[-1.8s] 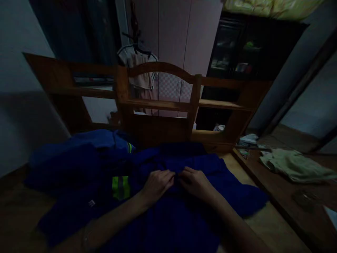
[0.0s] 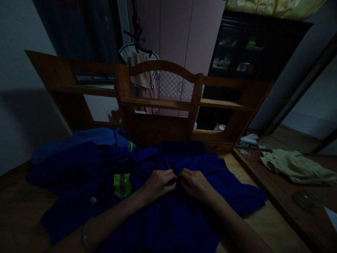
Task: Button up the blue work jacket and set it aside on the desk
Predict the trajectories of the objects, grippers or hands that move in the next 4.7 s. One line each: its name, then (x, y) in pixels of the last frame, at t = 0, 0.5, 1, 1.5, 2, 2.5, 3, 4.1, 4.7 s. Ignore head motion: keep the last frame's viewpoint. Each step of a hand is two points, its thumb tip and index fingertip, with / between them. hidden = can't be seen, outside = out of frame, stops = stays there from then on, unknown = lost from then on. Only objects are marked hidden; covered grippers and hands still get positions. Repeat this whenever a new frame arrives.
left hand: (176, 183)/(176, 180) (175, 181)/(179, 177) (175, 181)/(178, 178) (175, 180)/(179, 178) (175, 181)/(179, 178) (175, 180)/(180, 175) (174, 179)/(180, 175) (176, 177)/(181, 176) (175, 176)/(181, 174)

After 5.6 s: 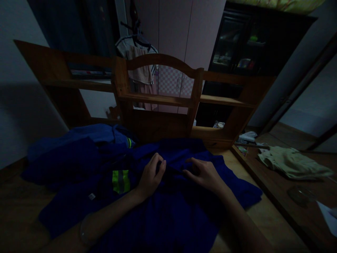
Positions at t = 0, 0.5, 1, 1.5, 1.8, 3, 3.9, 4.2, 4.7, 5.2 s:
left hand: (164, 162)/(165, 166) (159, 158)/(157, 157) (179, 186)/(175, 171) (173, 177)/(173, 175) (172, 175)/(176, 169) (171, 177)/(177, 173) (175, 182)/(176, 180) (175, 182)/(177, 179) (176, 181)/(179, 172) (173, 176)/(179, 172)
right hand: (186, 172)/(186, 164) (189, 171)/(184, 161) (188, 172)/(184, 166) (187, 172)/(184, 168) (183, 174)/(181, 171) (185, 174)/(181, 171) (183, 175)/(179, 173) (183, 175)/(181, 176) stops

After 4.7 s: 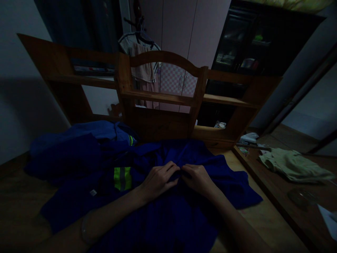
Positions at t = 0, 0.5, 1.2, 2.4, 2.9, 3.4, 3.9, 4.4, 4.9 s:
blue work jacket: (173, 193) (173, 193) (172, 193) (173, 193) (173, 192) (172, 193) (174, 187) (175, 184) (174, 188)
left hand: (178, 180)/(181, 171) (175, 175)/(181, 171) (175, 175)/(181, 169) (174, 172)/(180, 168) (175, 172)/(180, 169) (175, 172)/(179, 169) (176, 169)/(181, 167) (180, 173)/(180, 169) (178, 175)/(180, 170)
right hand: (185, 175)/(183, 175) (183, 174)/(183, 176) (185, 173)/(185, 174) (185, 173)/(185, 173) (185, 174)/(184, 173) (185, 173)/(185, 174) (187, 172)/(187, 172) (188, 170)/(187, 169) (186, 171)/(185, 172)

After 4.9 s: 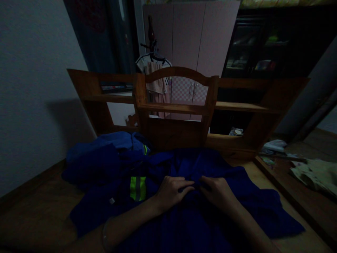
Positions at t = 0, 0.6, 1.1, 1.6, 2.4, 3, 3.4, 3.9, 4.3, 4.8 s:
blue work jacket: (190, 204) (189, 206) (188, 206) (187, 207) (187, 209) stops
left hand: (193, 190)/(195, 184) (190, 184)/(195, 183) (186, 180)/(188, 182) (185, 175)/(182, 179) (189, 194)/(192, 184) (190, 191)/(196, 185) (188, 185)/(190, 183) (187, 185)/(191, 182) (188, 186)/(191, 182) (190, 193)/(192, 191)
right hand: (201, 185)/(200, 186) (201, 187)/(199, 187) (197, 190)/(193, 177) (207, 174)/(210, 184) (198, 191)/(196, 176) (197, 193)/(194, 189) (194, 189)/(194, 184) (197, 187)/(196, 186) stops

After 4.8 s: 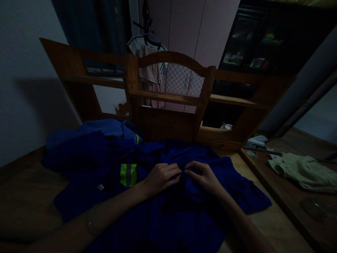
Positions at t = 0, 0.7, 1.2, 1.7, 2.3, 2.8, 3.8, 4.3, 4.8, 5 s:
left hand: (180, 177)/(181, 176) (180, 175)/(183, 170) (179, 170)/(181, 168) (177, 169)/(177, 167) (180, 169)/(179, 168) (183, 181)/(181, 170) (181, 175)/(179, 172) (180, 175)/(182, 169) stops

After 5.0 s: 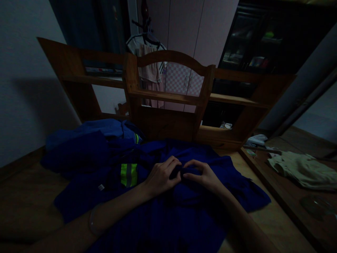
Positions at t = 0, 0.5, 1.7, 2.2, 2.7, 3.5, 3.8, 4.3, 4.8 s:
blue work jacket: (175, 192) (176, 192) (175, 192) (175, 192) (175, 192) (175, 192) (175, 191) (175, 191) (176, 200)
left hand: (179, 173)/(183, 166) (180, 176)/(184, 169) (179, 177)/(183, 171) (179, 177)/(182, 171) (182, 175)/(185, 169) (183, 176)/(185, 169) (183, 175)/(185, 168) (180, 172)/(181, 171) (187, 190)/(176, 179)
right hand: (185, 175)/(184, 168) (186, 173)/(184, 170) (185, 175)/(185, 171) (186, 174)/(185, 171) (187, 172)/(188, 169) (191, 164)/(187, 167) (189, 167)/(185, 167) (188, 170)/(189, 173) (191, 168)/(198, 180)

